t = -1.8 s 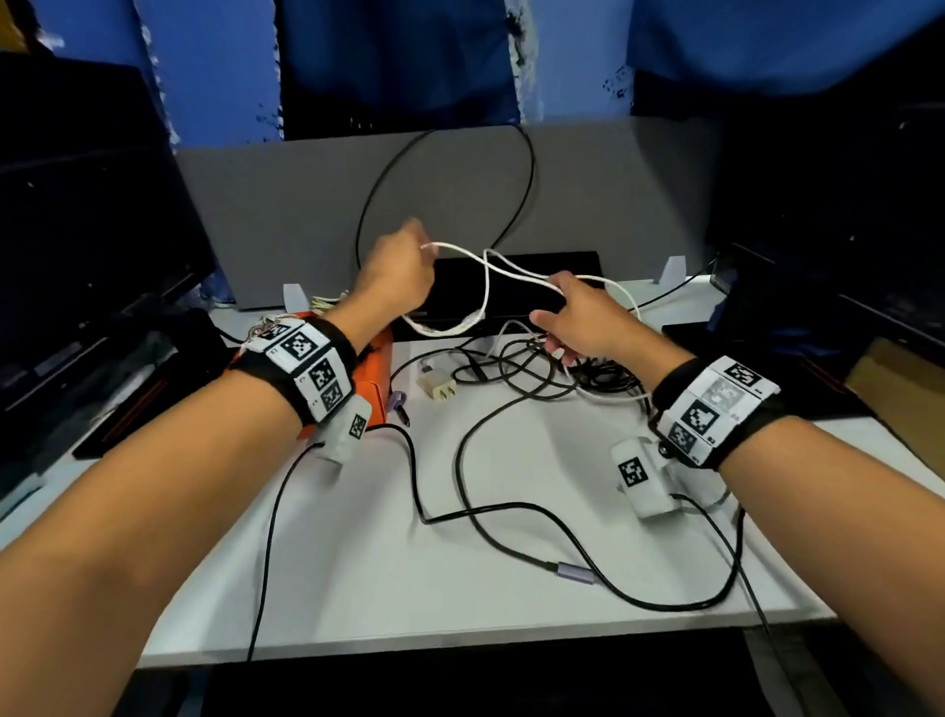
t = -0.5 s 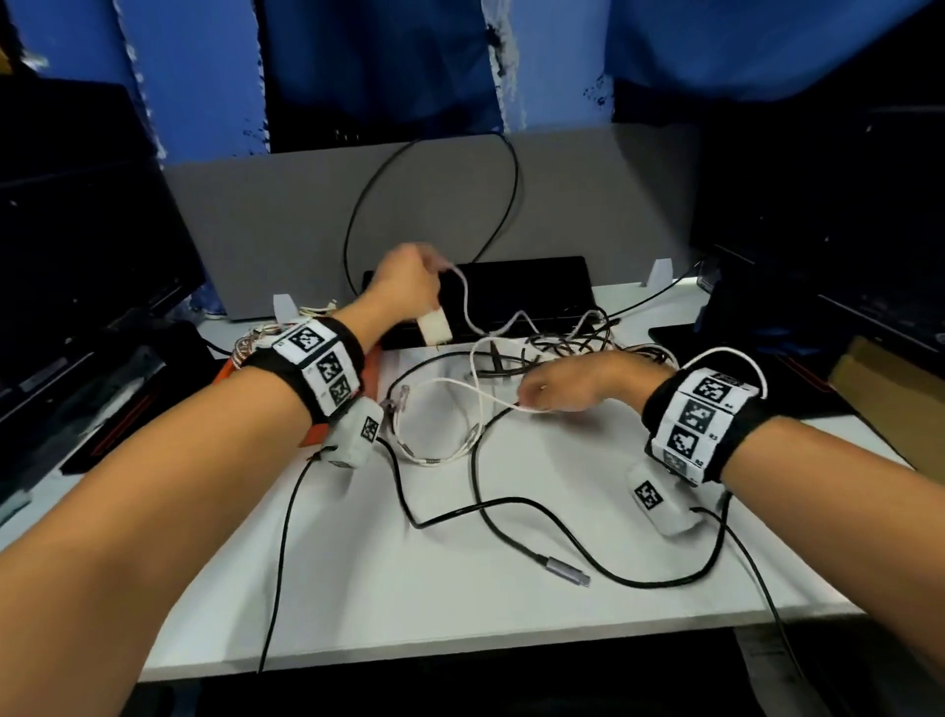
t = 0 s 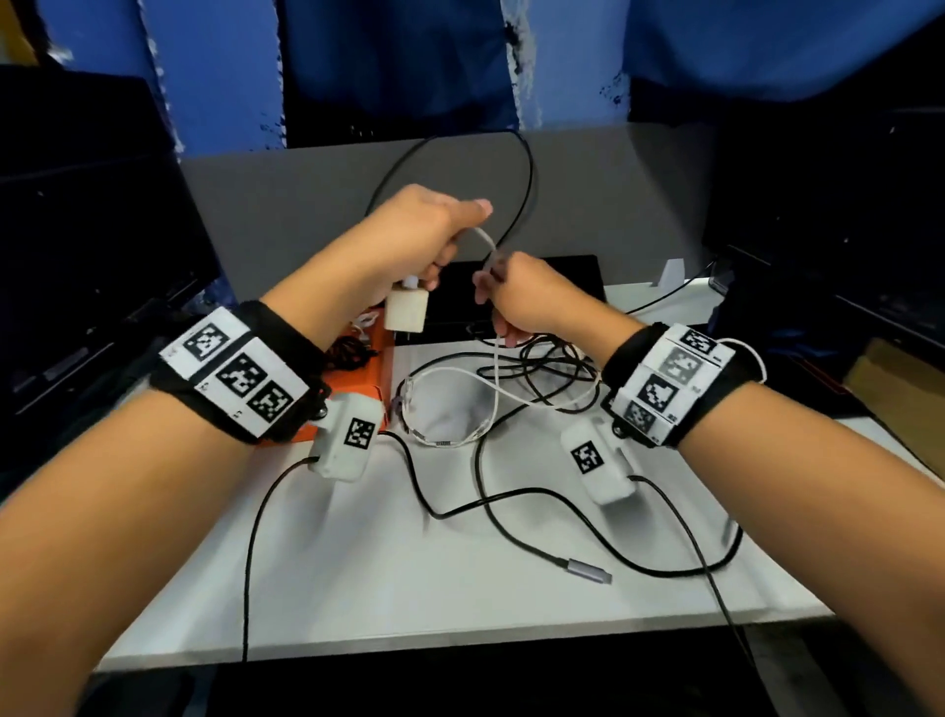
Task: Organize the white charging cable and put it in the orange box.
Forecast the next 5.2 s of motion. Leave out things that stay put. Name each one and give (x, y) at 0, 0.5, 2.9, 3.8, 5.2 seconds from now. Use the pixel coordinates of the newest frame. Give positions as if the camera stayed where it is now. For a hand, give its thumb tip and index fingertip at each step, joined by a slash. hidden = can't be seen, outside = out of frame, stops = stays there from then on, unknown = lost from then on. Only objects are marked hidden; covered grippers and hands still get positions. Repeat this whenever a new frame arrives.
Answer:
gray cable with white charger plug: (458, 259) (357, 151) (418, 71) (453, 295) (445, 334)
left hand: (490, 206)/(467, 235) outside (111, 169)/(135, 199) (428, 287)/(445, 319) (438, 312)/(473, 342)
right hand: (480, 274)/(485, 301) (574, 325)/(571, 345) (637, 239)/(611, 219) (512, 244)/(493, 251) (489, 249)/(502, 308)

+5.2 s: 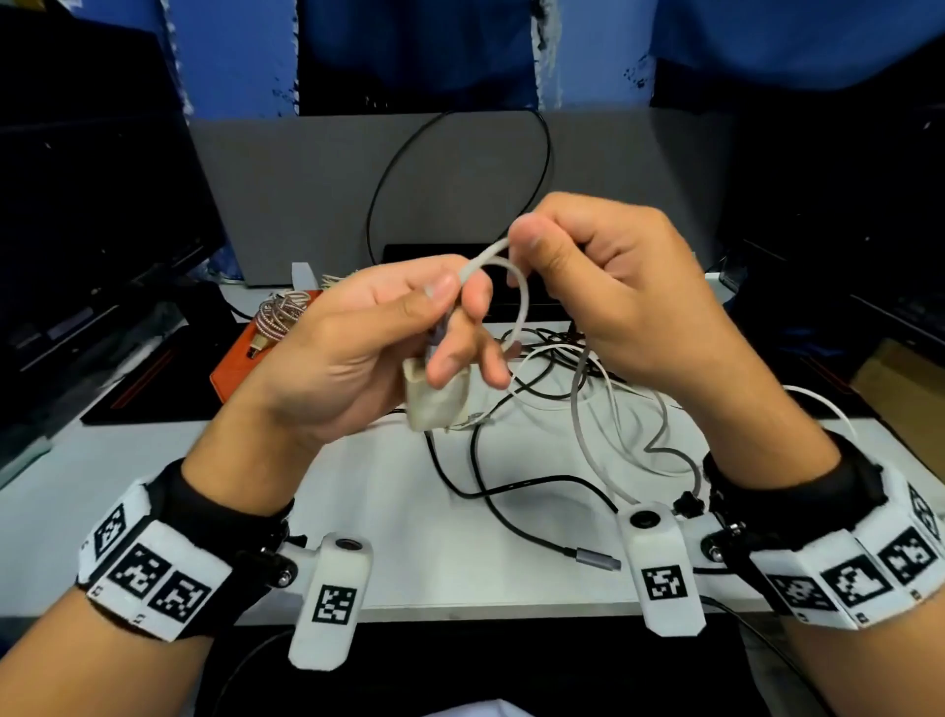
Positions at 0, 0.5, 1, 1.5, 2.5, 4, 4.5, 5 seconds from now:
gray cable with white charger plug: (472, 303) (427, 279) (462, 319) (488, 325) (474, 307) (458, 324) (466, 300) (439, 258)
left hand: (464, 281)/(499, 314) (428, 231)/(482, 238) (470, 288)/(485, 331) (476, 298)/(516, 312) (481, 310)/(482, 341) (471, 283)/(479, 383) (455, 249)/(513, 314) (468, 270)/(491, 235)
right hand: (518, 220)/(525, 283) (474, 360)/(442, 351) (486, 264)/(508, 292) (496, 243)/(514, 294) (484, 353)/(533, 368) (477, 281)/(501, 284) (508, 248)/(486, 294) (454, 361)/(466, 394)

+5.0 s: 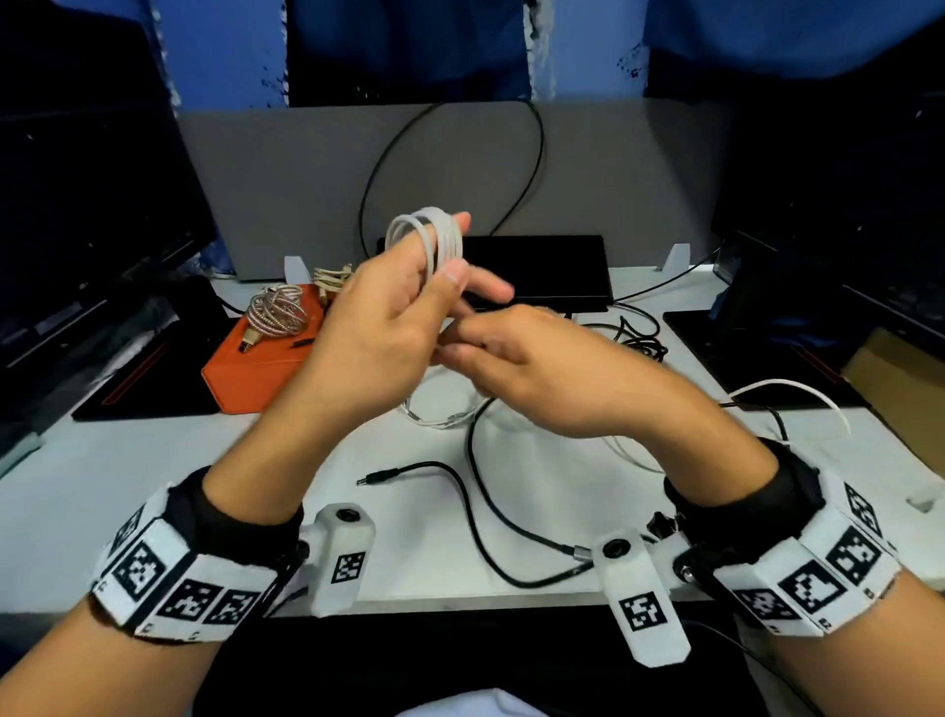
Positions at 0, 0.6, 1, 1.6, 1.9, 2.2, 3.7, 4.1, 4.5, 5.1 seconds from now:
gray cable with white charger plug: (428, 248) (460, 277) (468, 279) (485, 280) (476, 285) (476, 345) (474, 294) (470, 285) (469, 320) (477, 290)
left hand: (458, 260)/(481, 225) (438, 241)/(454, 273) (445, 252)/(465, 282) (471, 268)/(493, 300) (452, 257)/(463, 301) (471, 300)/(454, 334) (459, 257)/(471, 236) (416, 245)/(420, 280) (457, 291)/(452, 315) (455, 268)/(467, 293)
right hand: (444, 352)/(457, 386) (522, 203)/(490, 237) (499, 240)/(481, 292) (521, 230)/(511, 276) (502, 245)/(483, 268) (495, 294)/(456, 246) (487, 258)/(515, 310) (493, 253)/(523, 303) (466, 274)/(500, 319) (499, 248)/(500, 288)

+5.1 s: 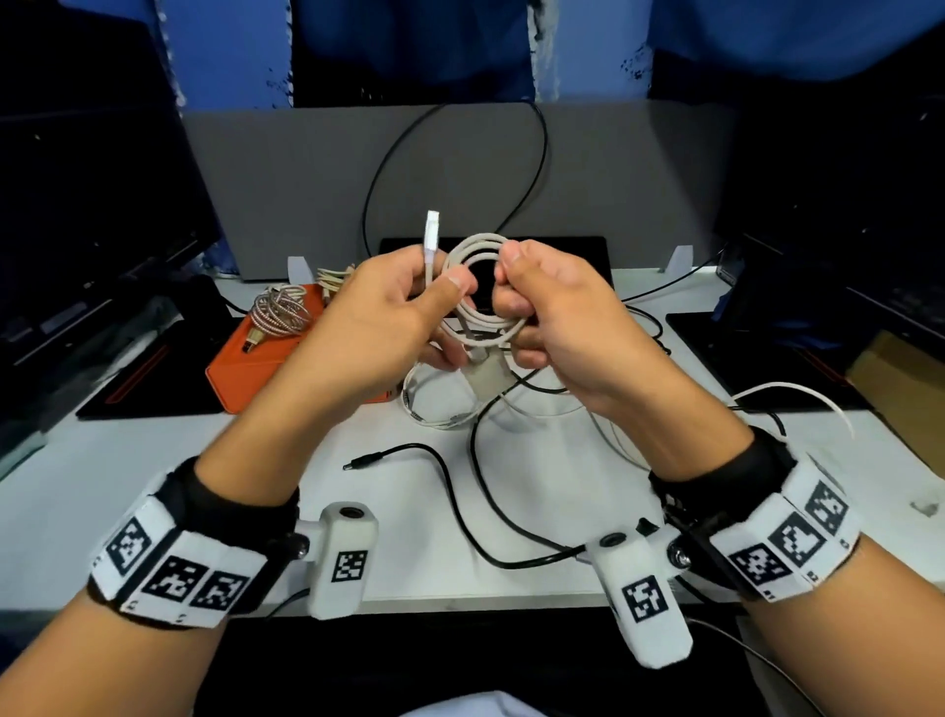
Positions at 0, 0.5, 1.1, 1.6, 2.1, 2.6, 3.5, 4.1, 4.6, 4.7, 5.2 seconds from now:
gray cable with white charger plug: (481, 291) (494, 303) (518, 310) (472, 275) (478, 273) (511, 270) (489, 287) (486, 283) (452, 297) (453, 295) (505, 274)
left hand: (460, 269)/(471, 294) (460, 273)/(480, 320) (488, 274)/(519, 308) (426, 233)/(446, 250) (435, 245)/(457, 261) (467, 258)/(510, 282) (471, 276)/(463, 240) (483, 283)/(476, 241) (459, 327)/(485, 245) (463, 325)/(482, 244) (465, 270)/(437, 352)
right hand: (504, 250)/(504, 289) (499, 250)/(501, 294) (549, 188)/(528, 254) (516, 221)/(464, 266) (526, 243)/(483, 262) (540, 229)/(520, 269) (519, 258)/(504, 293) (513, 252)/(487, 273) (476, 279)/(443, 271) (479, 279)/(454, 281) (527, 238)/(514, 266)

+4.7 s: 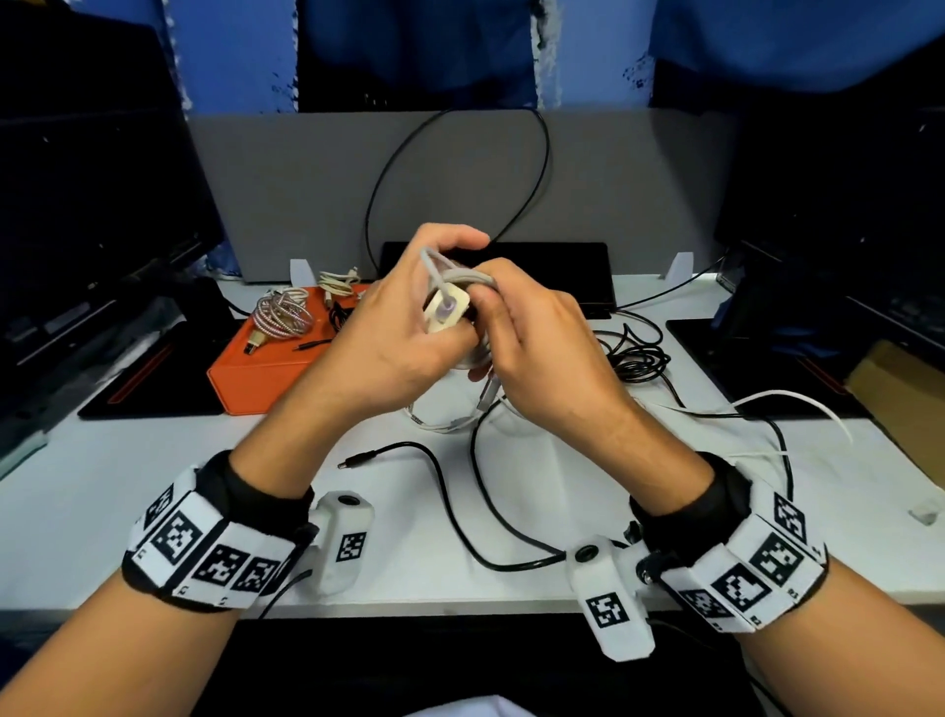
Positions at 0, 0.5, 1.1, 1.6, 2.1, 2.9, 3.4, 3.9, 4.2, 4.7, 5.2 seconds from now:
gray cable with white charger plug: (455, 300) (506, 280) (491, 290) (450, 267) (476, 281) (475, 270) (449, 268) (457, 278) (450, 303) (426, 315) (475, 295)
left hand: (465, 329)/(484, 250) (467, 276)/(439, 356) (481, 278)/(495, 290) (431, 252)/(442, 204) (446, 267)/(463, 200) (447, 259)/(461, 212) (420, 242)/(440, 241) (439, 259)/(432, 248) (438, 269)/(435, 235) (460, 255)/(446, 262) (454, 269)/(471, 255)
right hand: (481, 285)/(457, 286) (529, 244)/(516, 271) (515, 256)/(510, 285) (491, 244)/(477, 297) (542, 254)/(544, 268) (469, 291)/(480, 282) (496, 277)/(462, 302) (502, 271)/(449, 284) (486, 293)/(450, 312) (456, 311)/(433, 346) (506, 284)/(491, 326)

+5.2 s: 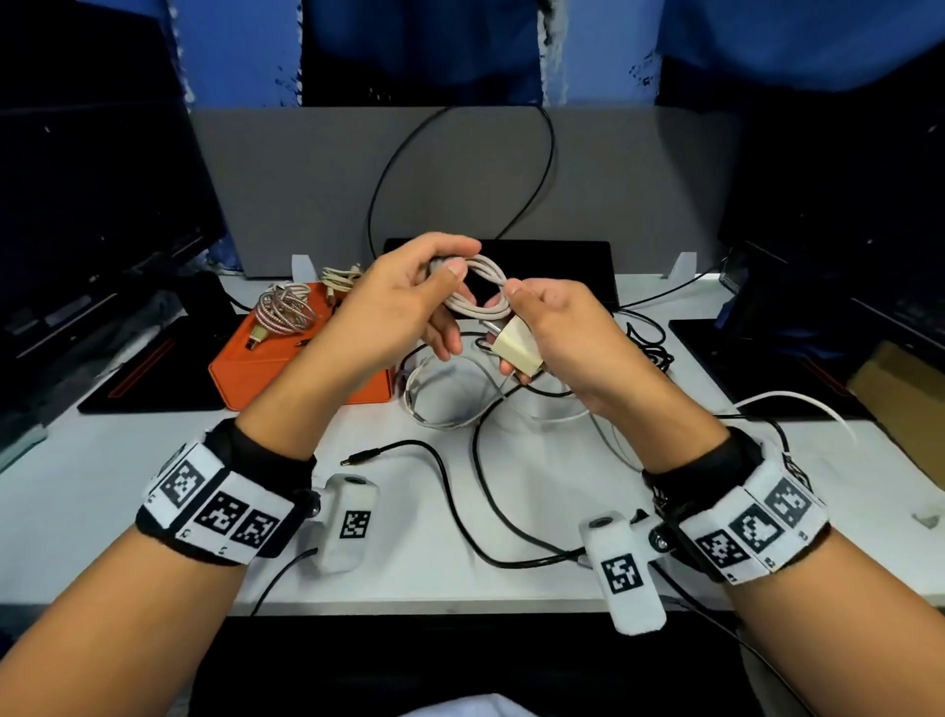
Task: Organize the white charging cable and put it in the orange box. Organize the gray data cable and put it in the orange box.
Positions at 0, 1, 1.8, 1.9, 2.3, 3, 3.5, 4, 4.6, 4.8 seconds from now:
gray cable with white charger plug: (480, 293) (471, 279) (467, 296) (465, 301) (459, 314) hidden hidden (428, 334) stops
thin white cable: (487, 393) (487, 393) (572, 376) (571, 378) (562, 359) (567, 352) (574, 367) (575, 362) (601, 367) (591, 366)
thick black cable with gray connector: (495, 519) (495, 519) (578, 537) (578, 539) (571, 540) (583, 542) (583, 542) (567, 625) (505, 425) (491, 441)
tangled thin black cable: (635, 352) (635, 352) (606, 334) (606, 334) (600, 318) (609, 317) stops
left hand: (459, 266)/(476, 252) (486, 284)/(463, 265) (490, 282)/(460, 277) (479, 284)/(451, 274) (467, 318)/(439, 293) (439, 329)/(427, 325) (461, 342)/(459, 336) (587, 465)/(563, 438) (650, 622)/(585, 568) (615, 600)/(578, 556)
right hand: (511, 282)/(496, 324) (538, 250)/(506, 308) (582, 420)/(580, 384) (577, 412)/(584, 380) (560, 382)/(584, 367) (541, 406)/(564, 399) (597, 402)/(606, 391) (591, 367)/(602, 381) (604, 360)/(630, 360) (588, 365)/(614, 369)

